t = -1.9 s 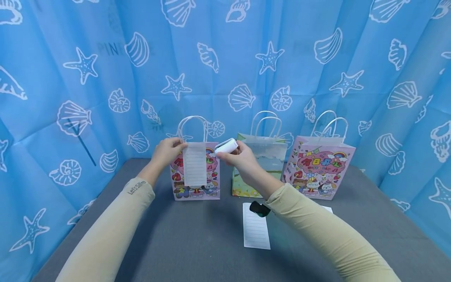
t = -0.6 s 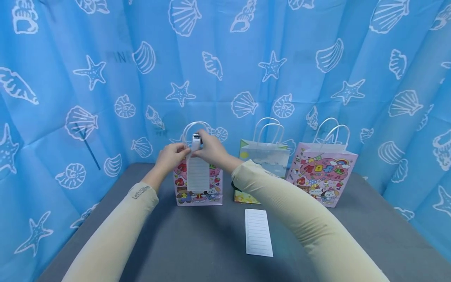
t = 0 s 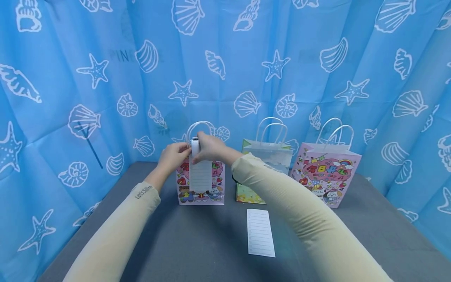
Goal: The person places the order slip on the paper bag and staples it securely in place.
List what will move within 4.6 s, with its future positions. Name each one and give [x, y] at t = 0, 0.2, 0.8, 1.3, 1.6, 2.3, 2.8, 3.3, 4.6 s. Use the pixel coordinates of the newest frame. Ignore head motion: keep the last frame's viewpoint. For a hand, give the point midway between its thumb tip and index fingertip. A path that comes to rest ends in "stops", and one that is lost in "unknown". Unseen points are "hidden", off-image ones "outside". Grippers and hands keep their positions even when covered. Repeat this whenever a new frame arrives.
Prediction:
white stapler: [195, 146] [195, 146] [196, 144] [196, 145] [196, 144] [194, 143] [226, 128] [267, 141] [336, 161]
left hand: [196, 151] [196, 151] [197, 150] [197, 151] [197, 150] [195, 150] [194, 148] [190, 141] [175, 162]
right hand: [198, 151] [198, 149] [198, 148] [198, 150] [198, 149] [197, 146] [224, 130] [267, 140] [335, 158]

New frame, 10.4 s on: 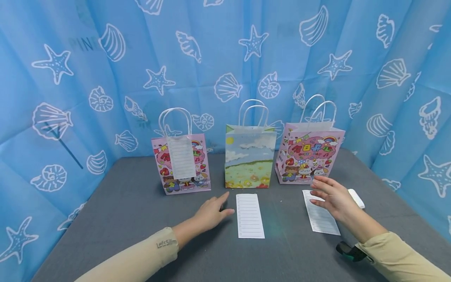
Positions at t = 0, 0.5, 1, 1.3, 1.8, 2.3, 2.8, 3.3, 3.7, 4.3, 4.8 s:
white lined order slip: [249, 215] [249, 215] [249, 215] [249, 215] [249, 215] [250, 216] [250, 216] [250, 216] [250, 214] [247, 203] [250, 196]
left hand: [236, 202] [237, 199] [240, 198] [242, 197] [243, 199] [244, 201] [245, 202] [247, 196] [248, 196] [246, 184] [246, 175]
right hand: [317, 178] [293, 186] [276, 194] [267, 198] [261, 201] [260, 202] [260, 204] [259, 207] [260, 197] [262, 183] [264, 173]

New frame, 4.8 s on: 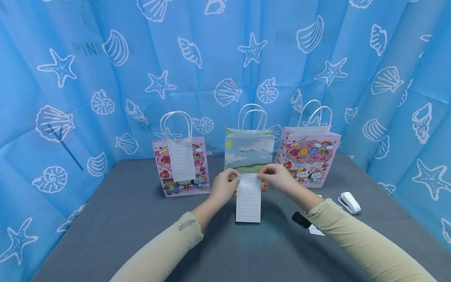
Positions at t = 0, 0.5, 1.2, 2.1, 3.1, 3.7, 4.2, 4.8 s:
white lined order slip: [249, 197] [253, 186] [251, 166] [250, 156] stops
left hand: [245, 177] [247, 166] [247, 149] [246, 127] [250, 133] [247, 138] stops
right hand: [262, 175] [265, 164] [266, 147] [265, 139] [263, 135] [263, 136] [263, 135] [287, 140]

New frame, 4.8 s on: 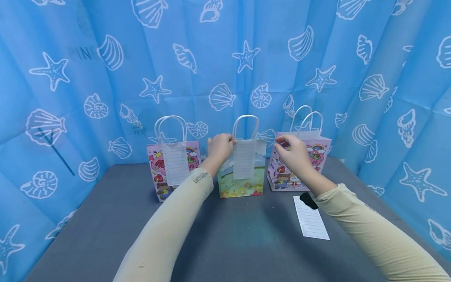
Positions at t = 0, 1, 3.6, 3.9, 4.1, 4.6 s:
white stapler: [343, 203] [343, 203] [338, 204] [337, 197] [337, 191] [329, 184]
right hand: [280, 143] [341, 164] [340, 205] [338, 200] [338, 192] unknown

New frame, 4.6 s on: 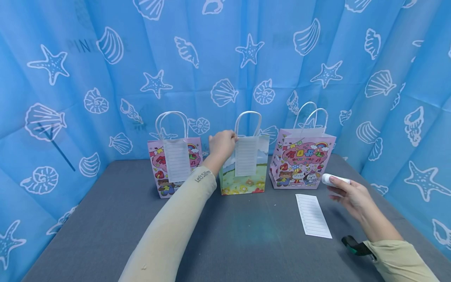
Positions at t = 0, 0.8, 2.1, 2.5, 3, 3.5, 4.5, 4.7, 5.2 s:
white stapler: [333, 184] [317, 172] [288, 150] [275, 142] [255, 134] [246, 135] stops

